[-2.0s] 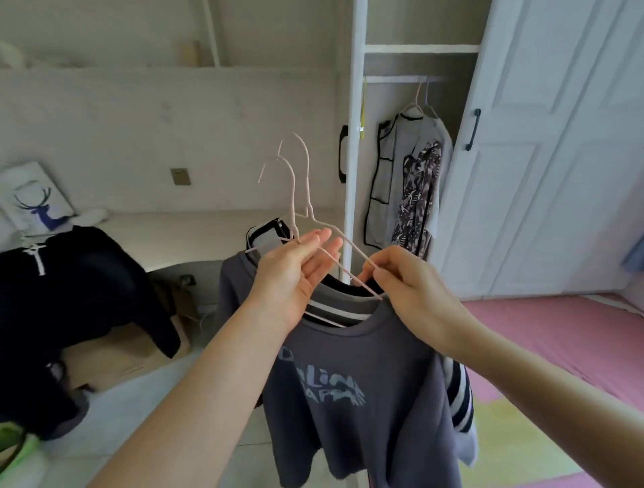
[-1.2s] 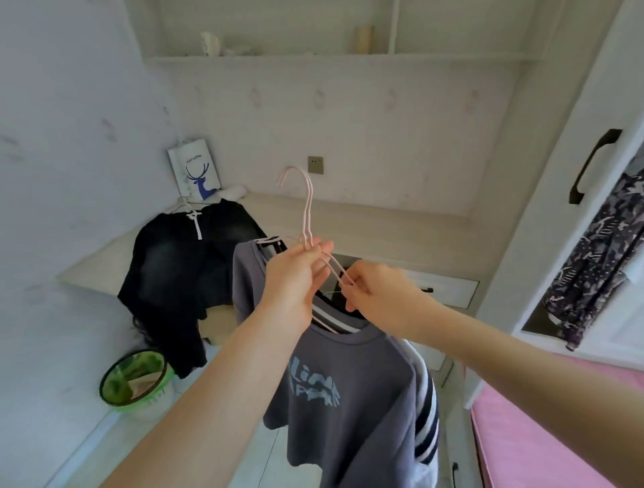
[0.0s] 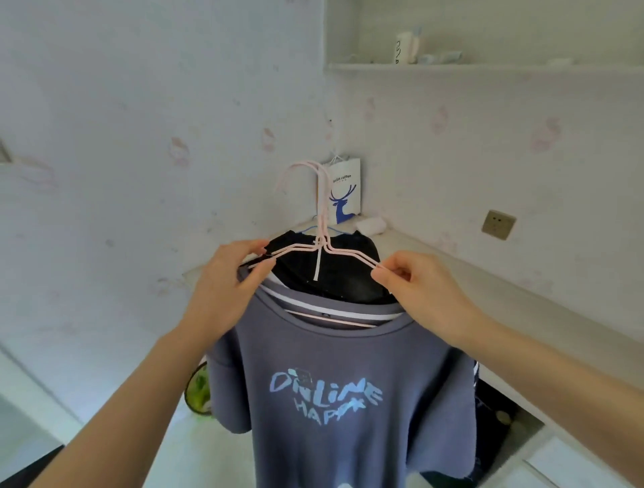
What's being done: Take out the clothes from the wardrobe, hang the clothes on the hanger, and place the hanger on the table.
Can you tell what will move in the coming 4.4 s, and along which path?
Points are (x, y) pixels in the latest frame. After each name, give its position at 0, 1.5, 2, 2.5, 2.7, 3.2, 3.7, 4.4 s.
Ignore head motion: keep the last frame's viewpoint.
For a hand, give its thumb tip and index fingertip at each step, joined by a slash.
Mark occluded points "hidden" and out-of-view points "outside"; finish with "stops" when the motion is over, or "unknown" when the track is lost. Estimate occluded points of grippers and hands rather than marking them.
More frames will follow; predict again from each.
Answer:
gray printed T-shirt and striped top on pink hangers: (332, 392) (319, 271) (323, 275) (321, 305) (321, 305) (322, 312) (322, 312) (315, 309)
left hand: (269, 259)/(271, 240) (279, 177)/(278, 184) (296, 191)/(292, 196) (282, 233)/(279, 234) (280, 228)/(279, 234) (280, 232)/(277, 238) (292, 237)/(288, 232) (309, 258)/(305, 250)
right hand: (372, 269)/(376, 281) (358, 181)/(359, 185) (358, 194)/(359, 197) (354, 224)/(354, 228) (351, 224)/(352, 227) (348, 229)/(350, 231) (349, 230)/(354, 232) (343, 253)/(348, 248)

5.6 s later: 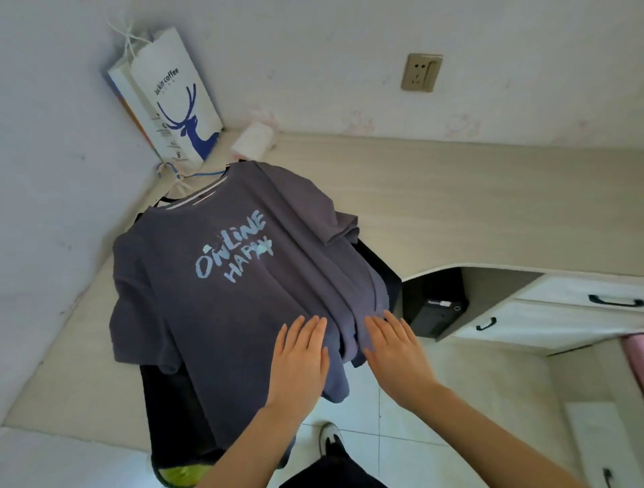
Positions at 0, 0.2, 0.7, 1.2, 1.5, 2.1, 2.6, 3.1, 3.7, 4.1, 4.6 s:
left hand: (324, 351)/(321, 326) (379, 376)/(381, 344) outside outside outside outside outside outside outside outside outside
right hand: (370, 361)/(374, 326) (418, 396)/(429, 360) outside outside outside outside outside outside outside outside outside

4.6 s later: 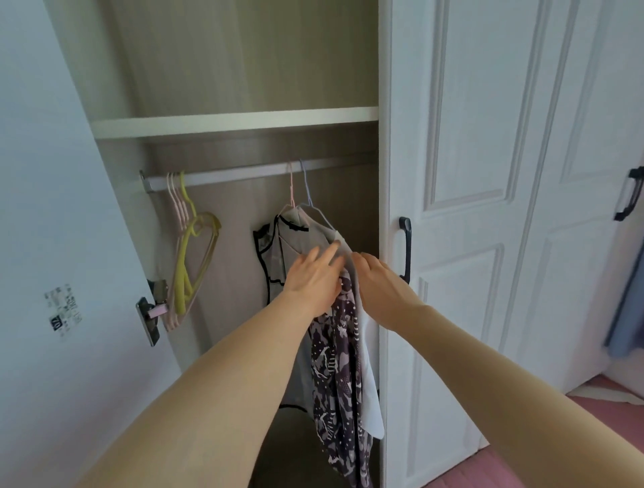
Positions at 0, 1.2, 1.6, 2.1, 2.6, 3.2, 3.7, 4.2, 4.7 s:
camouflage jacket with gray lining on pink hanger: (324, 342) (305, 330) (304, 331) (309, 373) (323, 480) outside hidden hidden hidden
white shirt on blue hanger: (368, 372) (327, 304) (326, 307) (346, 399) hidden hidden hidden hidden hidden
left hand: (337, 274)/(344, 252) (302, 234)/(304, 227) (298, 222)/(297, 216) (307, 264)/(304, 252) (311, 320)/(318, 321) outside unknown
right hand: (361, 282)/(353, 263) (322, 239)/(319, 229) (322, 230)/(316, 221) (334, 277)/(325, 265) (376, 362)/(348, 330) unknown

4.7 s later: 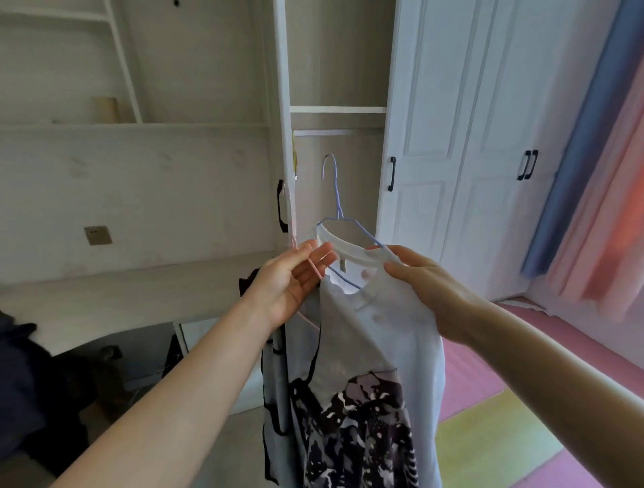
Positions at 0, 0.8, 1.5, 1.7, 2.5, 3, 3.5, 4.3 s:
camouflage jacket with gray lining on pink hanger: (342, 392) (212, 445) outside outside outside outside outside outside
white shirt on blue hanger: (402, 347) (298, 397) (162, 440) (152, 429) outside outside outside outside
left hand: (313, 248)/(321, 242) (123, 291)/(139, 279) outside outside outside outside outside outside
right hand: (385, 266)/(365, 255) (193, 333)/(161, 337) outside outside outside outside outside outside

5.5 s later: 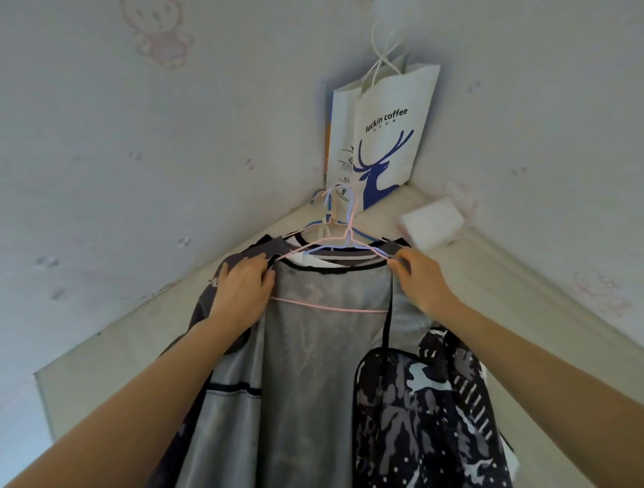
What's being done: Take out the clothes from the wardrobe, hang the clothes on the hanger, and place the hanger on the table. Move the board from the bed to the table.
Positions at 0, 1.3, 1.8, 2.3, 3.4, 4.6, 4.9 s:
camouflage jacket with gray lining on pink hanger: (332, 382) (332, 335) (310, 379) (310, 379) (310, 379) hidden hidden
white shirt on blue hanger: (312, 261) hidden (452, 295) (452, 295) hidden hidden hidden
left hand: (269, 269)/(267, 271) (285, 237)/(279, 229) (305, 279)/(292, 259) (328, 391)/(320, 351) outside unknown
right hand: (391, 261)/(397, 269) (366, 224)/(376, 227) (367, 276)/(374, 257) (369, 393)/(379, 359) outside unknown

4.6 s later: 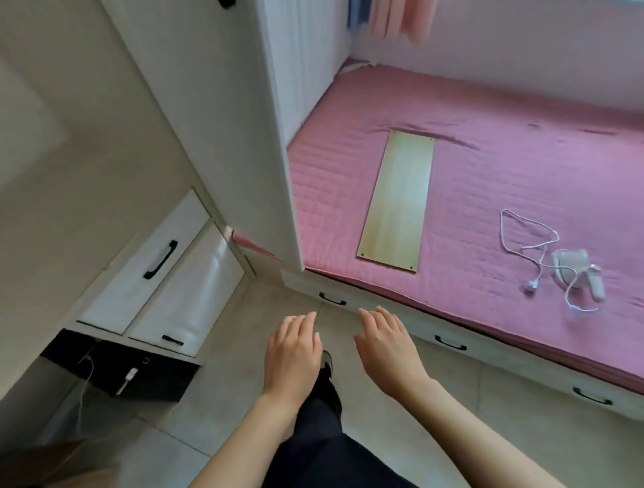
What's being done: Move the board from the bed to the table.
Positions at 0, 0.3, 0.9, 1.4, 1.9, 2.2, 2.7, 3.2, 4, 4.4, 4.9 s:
long wooden board: (399, 199) (399, 199) (399, 199) (399, 199) (399, 199) (399, 199) (400, 202) (394, 225) (388, 243) (380, 258) (379, 258)
left hand: (316, 338)/(313, 318) (346, 272)/(345, 256) (398, 206)/(396, 194) (429, 198)/(423, 187) (387, 218)/(376, 217) (376, 223)/(365, 222) (374, 227)/(362, 221) (365, 261)/(349, 255) (371, 231)/(357, 227) (356, 255)/(343, 251) (352, 251)/(347, 251)
right hand: (357, 340)/(364, 313) (384, 283)/(393, 268) (443, 224)/(449, 213) (475, 210)/(477, 203) (435, 210)/(436, 214) (420, 222)/(421, 225) (413, 223)/(414, 227) (407, 256)/(411, 257) (412, 232)/(414, 235) (398, 260)/(403, 263) (407, 253)/(406, 257)

